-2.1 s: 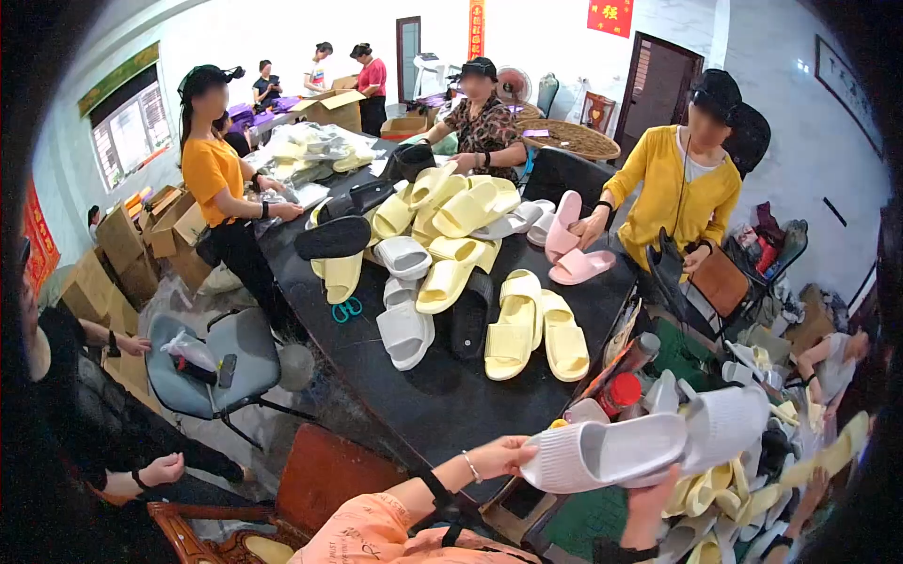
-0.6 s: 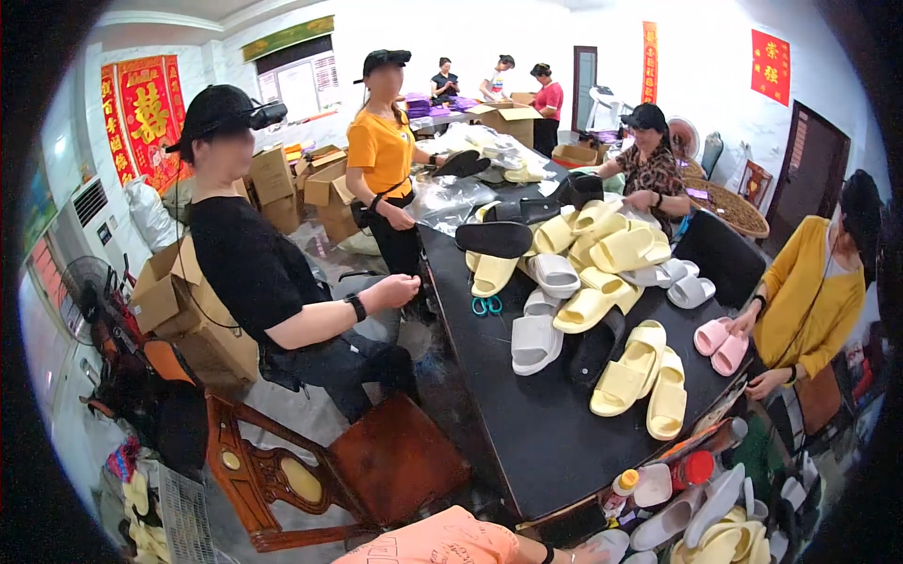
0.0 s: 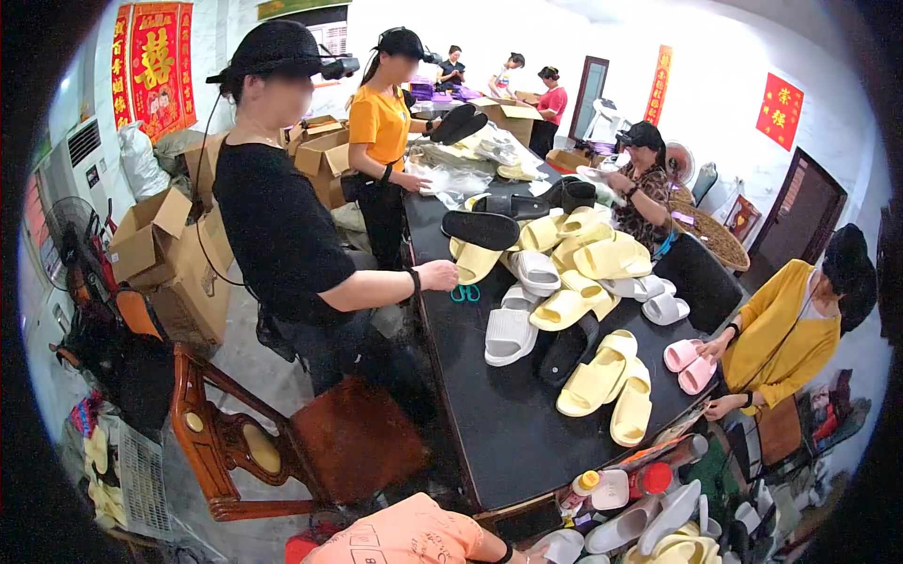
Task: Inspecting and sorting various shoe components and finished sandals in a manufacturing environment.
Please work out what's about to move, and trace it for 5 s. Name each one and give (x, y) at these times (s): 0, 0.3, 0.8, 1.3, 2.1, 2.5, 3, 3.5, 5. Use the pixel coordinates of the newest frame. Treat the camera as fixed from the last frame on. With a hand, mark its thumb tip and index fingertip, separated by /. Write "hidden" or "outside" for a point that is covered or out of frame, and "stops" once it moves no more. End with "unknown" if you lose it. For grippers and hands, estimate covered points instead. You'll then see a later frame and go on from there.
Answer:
light gray ribbed slide sandal: (594, 560) (594, 560) (594, 560) (594, 560) outside outside stops
left hand: outside outside outside/(539, 559) (537, 560)/(546, 558) outside outside outside outside (597, 501)/(605, 517)

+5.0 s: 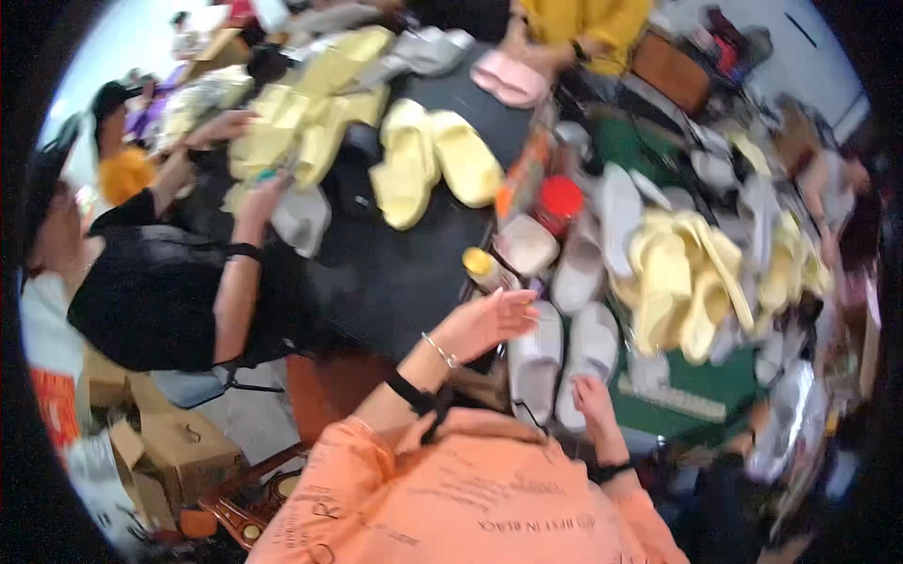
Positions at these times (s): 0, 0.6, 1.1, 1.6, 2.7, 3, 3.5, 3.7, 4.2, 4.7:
light gray ribbed slide sandal: (535, 361) (535, 361) (543, 368) (551, 373) stops
light gray ribbed slide sandal: (588, 362) (588, 362) (588, 362) (588, 362) (599, 363) (600, 369) (610, 401) stops
left hand: (501, 291)/(533, 297) (544, 336)/(541, 335) (560, 328)/(556, 327) (564, 310)/(565, 311) (595, 321)/(591, 324) (608, 329)/(606, 332) (609, 336)/(614, 340) (601, 343)/(611, 342) (592, 349)/(598, 348) (590, 354)/(596, 353)
right hand: (578, 380)/(572, 383) (545, 388)/(539, 392) (546, 350)/(542, 351) (588, 429)/(591, 425) (577, 369)/(577, 357) (600, 384)/(607, 379) (619, 357)/(619, 355) (621, 363)/(620, 363) (607, 365)/(608, 364) (602, 366)/(603, 364)

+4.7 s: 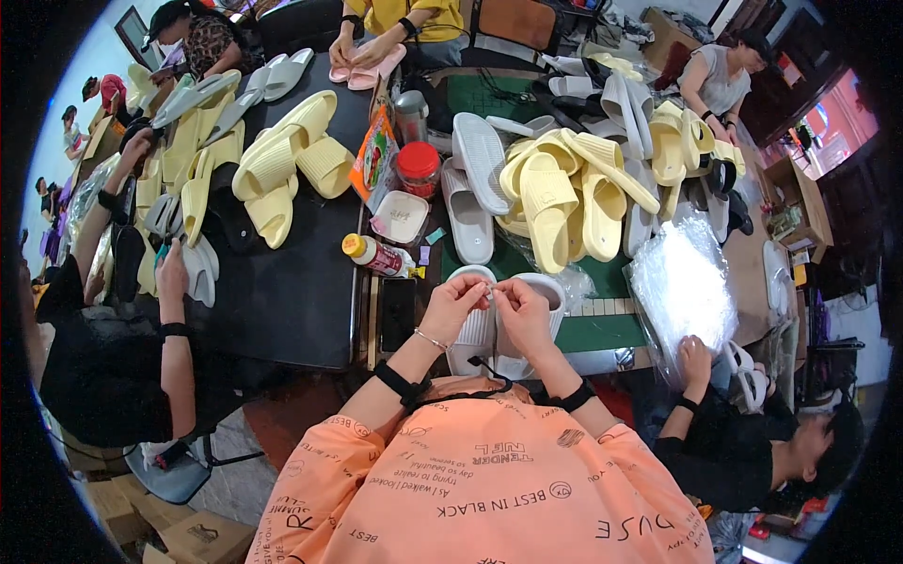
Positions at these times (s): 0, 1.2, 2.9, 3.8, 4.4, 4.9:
light gray ribbed slide sandal: (471, 327) (471, 327) (609, 223) hidden hidden hidden
light gray ribbed slide sandal: (528, 327) (528, 327) (680, 203) hidden hidden hidden
left hand: (481, 287)/(487, 284) (482, 293)/(485, 290) (567, 308)/(575, 262) (305, 279)/(293, 267) (264, 210)/(252, 197) (260, 187)/(259, 186)
right hand: (498, 294)/(499, 291) (495, 295)/(494, 296) (652, 236)/(651, 219) (659, 138)/(668, 141) unknown

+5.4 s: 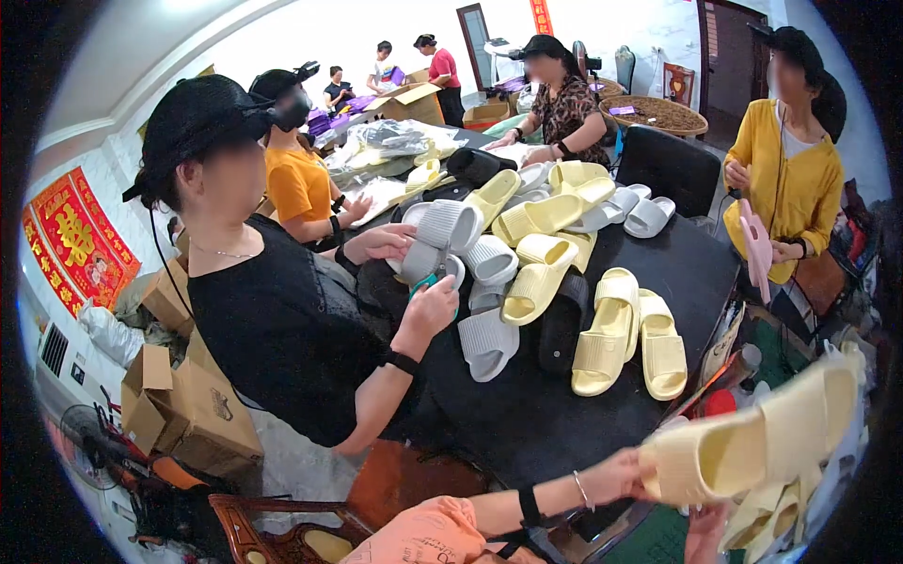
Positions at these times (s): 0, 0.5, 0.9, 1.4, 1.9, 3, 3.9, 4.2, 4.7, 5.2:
pale yellow ribbed slide sandal: (710, 458) (728, 560) (654, 553) (648, 543) (653, 544) (652, 545) (641, 546) (642, 547) (637, 552) (630, 540)
pale yellow ribbed slide sandal: (804, 420) hidden outside outside (669, 562) (671, 559) (670, 558) (670, 558) outside (671, 561)
left hand: (652, 467)/(667, 460) (684, 551)/(697, 540) (646, 521)/(657, 508) (668, 512)/(678, 500) outside/(655, 559) (639, 562)/(646, 557) (665, 512)/(663, 510) (683, 503)/(680, 505) (683, 522)/(680, 518) (680, 511)/(678, 509)
right hand: (723, 513)/(721, 492) outside/(739, 549) outside outside outside outside (635, 549)/(630, 551) outside outside outside

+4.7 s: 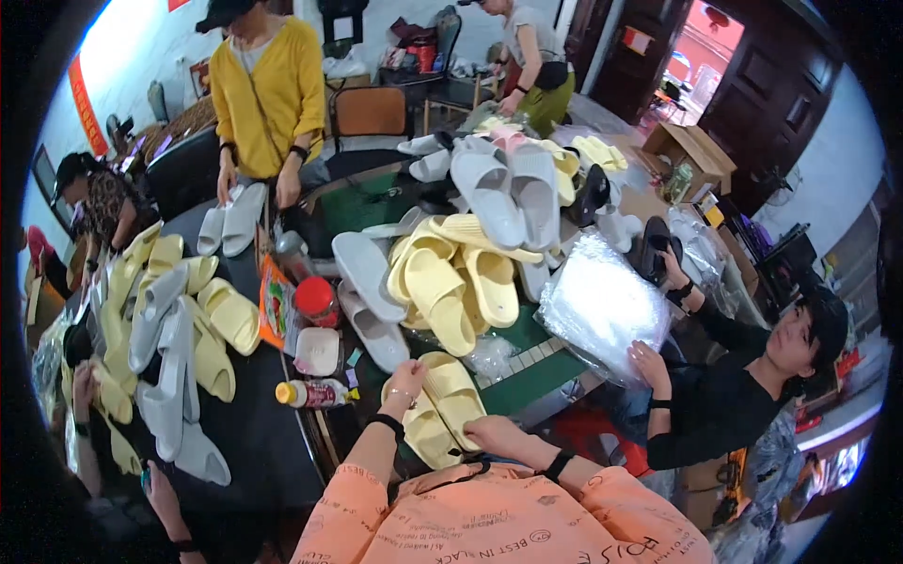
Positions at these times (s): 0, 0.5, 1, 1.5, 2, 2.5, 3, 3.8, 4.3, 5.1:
pale yellow ribbed slide sandal: (422, 423) (401, 424) (395, 427) (400, 434) (399, 435) (396, 428) (400, 432) (443, 431) stops
pale yellow ribbed slide sandal: (456, 399) (448, 398) (442, 402) (449, 401) (441, 409) (445, 404) (442, 406) (478, 409) stops
left hand: (418, 370)/(415, 370) (407, 368)/(404, 369) (402, 370)/(400, 373) (415, 375)/(412, 377) (408, 379)/(403, 383) (414, 376)/(415, 379) (418, 374)/(421, 377) (445, 383)/(449, 383) (438, 382)/(445, 381) (435, 382)/(443, 381)
right hand: (467, 438)/(468, 435) (443, 446)/(445, 443) (452, 428)/(451, 426) (454, 433)/(457, 433) (442, 440)/(444, 439) (436, 428)/(433, 421) (438, 428)/(433, 423) (453, 378)/(451, 377) (458, 376)/(458, 376) (453, 384)/(456, 385)

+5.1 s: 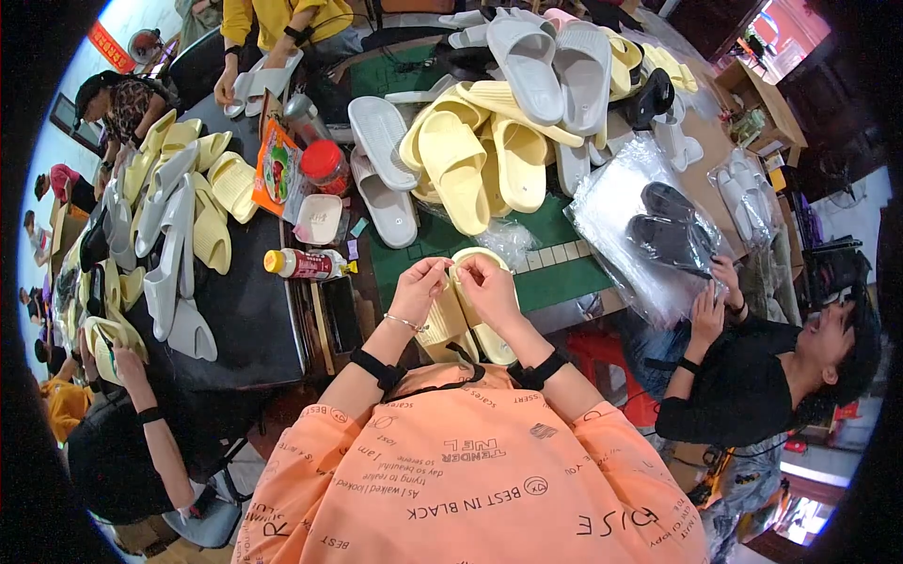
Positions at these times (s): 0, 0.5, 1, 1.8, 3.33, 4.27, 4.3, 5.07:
pale yellow ribbed slide sandal: (442, 321) (442, 321) (442, 321) (442, 321) (471, 244) (436, 208) (437, 208) (482, 120)
pale yellow ribbed slide sandal: (487, 307) (487, 307) (487, 307) (487, 307) (539, 235) (504, 204) (504, 205) (551, 134)
left hand: (442, 265)/(451, 265) (445, 266)/(452, 264) (440, 262)/(445, 263) (439, 263)/(441, 265) (402, 246)/(408, 239) (420, 276)/(426, 281) (416, 275)/(423, 282) (376, 275)/(395, 302)
right hand: (461, 270)/(465, 272) (462, 271)/(465, 270) (459, 271)/(461, 271) (452, 268)/(451, 271) (492, 312)/(494, 289) (455, 242)/(466, 209) (454, 243)/(466, 210) (505, 152)/(518, 121)

